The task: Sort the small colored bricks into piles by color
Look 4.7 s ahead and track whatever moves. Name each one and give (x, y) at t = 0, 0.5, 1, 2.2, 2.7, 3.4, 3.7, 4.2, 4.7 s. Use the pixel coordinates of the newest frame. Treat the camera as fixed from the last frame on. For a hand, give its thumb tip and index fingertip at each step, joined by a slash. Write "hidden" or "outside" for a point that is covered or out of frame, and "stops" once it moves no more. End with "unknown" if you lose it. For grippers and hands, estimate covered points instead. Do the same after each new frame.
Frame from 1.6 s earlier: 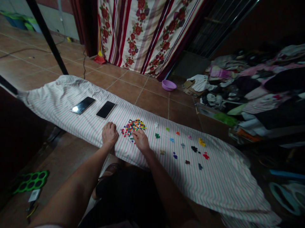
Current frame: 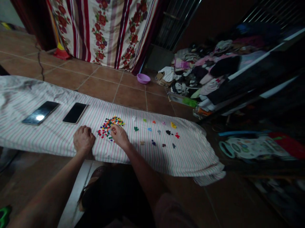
small dark gray brick: (112, 129) (132, 137) (164, 147) (175, 145) hidden hidden hidden hidden hidden
small light gray brick: hidden hidden hidden hidden hidden hidden (115, 140) (120, 140) (151, 134)
left hand: (91, 132)/(91, 130) (91, 133)/(92, 130) (91, 133)/(90, 131) (91, 135)/(90, 129) (102, 147)/(94, 137) (111, 151)/(100, 142) stops
right hand: (112, 131)/(110, 130) (132, 139)/(131, 138) (166, 150)/(164, 147) (177, 151)/(176, 145) (175, 152)/(173, 149) (118, 143)/(116, 142) (117, 143)/(116, 142) (122, 142)/(120, 142) (153, 137)/(150, 133)

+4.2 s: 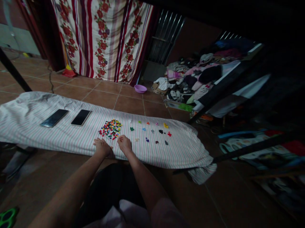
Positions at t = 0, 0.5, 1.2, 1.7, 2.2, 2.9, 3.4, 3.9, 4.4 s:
small light gray brick: (118, 137) (145, 132) (156, 133) (154, 132) (153, 132) hidden hidden hidden hidden
small dark blue brick: hidden hidden hidden hidden hidden hidden (111, 136) (115, 136) (143, 137)
right hand: (120, 140)/(118, 139) (146, 134)/(144, 132) (158, 135)/(155, 133) (157, 134)/(154, 132) (157, 133)/(154, 132) (125, 135)/(123, 134) (111, 139)/(111, 138) (116, 136)/(115, 137) (144, 138)/(142, 137)

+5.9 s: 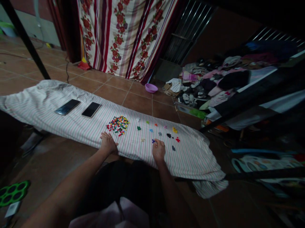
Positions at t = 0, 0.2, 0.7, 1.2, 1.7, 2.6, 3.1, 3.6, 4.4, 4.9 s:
small light gray brick: hidden hidden hidden hidden hidden (116, 124) (122, 125) (134, 130) (161, 136) (161, 136)
left hand: (116, 143)/(109, 134) (116, 143)/(109, 134) (116, 144)/(110, 134) (117, 144)/(112, 137) (117, 144)/(112, 135) (117, 144)/(112, 136) (116, 144)/(111, 137) (116, 147)/(111, 142) stops
right hand: (156, 144)/(154, 140) (149, 142)/(146, 139) (124, 136)/(121, 135) (119, 132)/(116, 131) (112, 129)/(109, 129) (117, 125)/(115, 124) (122, 124)/(121, 125) (133, 130)/(133, 130) (162, 138)/(161, 135) (163, 139)/(161, 136)

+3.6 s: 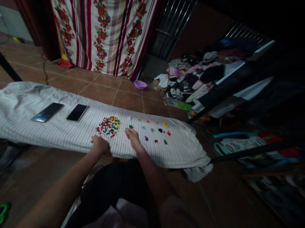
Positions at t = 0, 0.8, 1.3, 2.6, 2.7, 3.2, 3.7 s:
small light gray brick: (126, 129) (153, 131) (154, 131) hidden hidden hidden hidden
left hand: (109, 149)/(103, 145) (109, 146)/(103, 146) (111, 146)/(103, 147) (109, 146)/(103, 138) stops
right hand: (125, 130)/(125, 129) (154, 134)/(153, 131) (156, 135)/(153, 131) (118, 129)/(115, 128) (116, 129)/(113, 129) (100, 130)/(97, 130) (100, 130)/(98, 130)

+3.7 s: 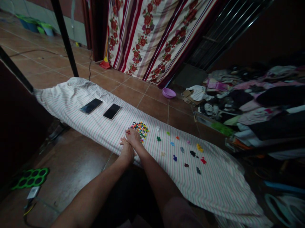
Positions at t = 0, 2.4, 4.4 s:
small dark gray brick: (126, 132) hidden (201, 166)

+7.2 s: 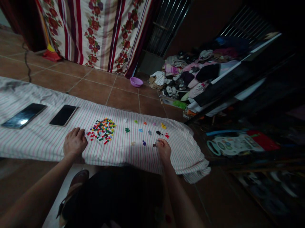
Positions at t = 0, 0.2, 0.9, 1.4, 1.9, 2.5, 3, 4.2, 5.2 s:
small dark gray brick: (157, 141) (164, 144) (164, 144) hidden hidden hidden hidden hidden hidden
small light gray brick: hidden hidden hidden hidden hidden (89, 130) (98, 130) (153, 134) (151, 133)
right hand: (158, 143)/(157, 140) (166, 144)/(164, 142) (167, 146)/(165, 143) (137, 137)/(134, 136) (88, 133)/(88, 132) (90, 132)/(87, 131) (98, 132)/(98, 130) (156, 136)/(153, 134) (154, 135)/(152, 134)

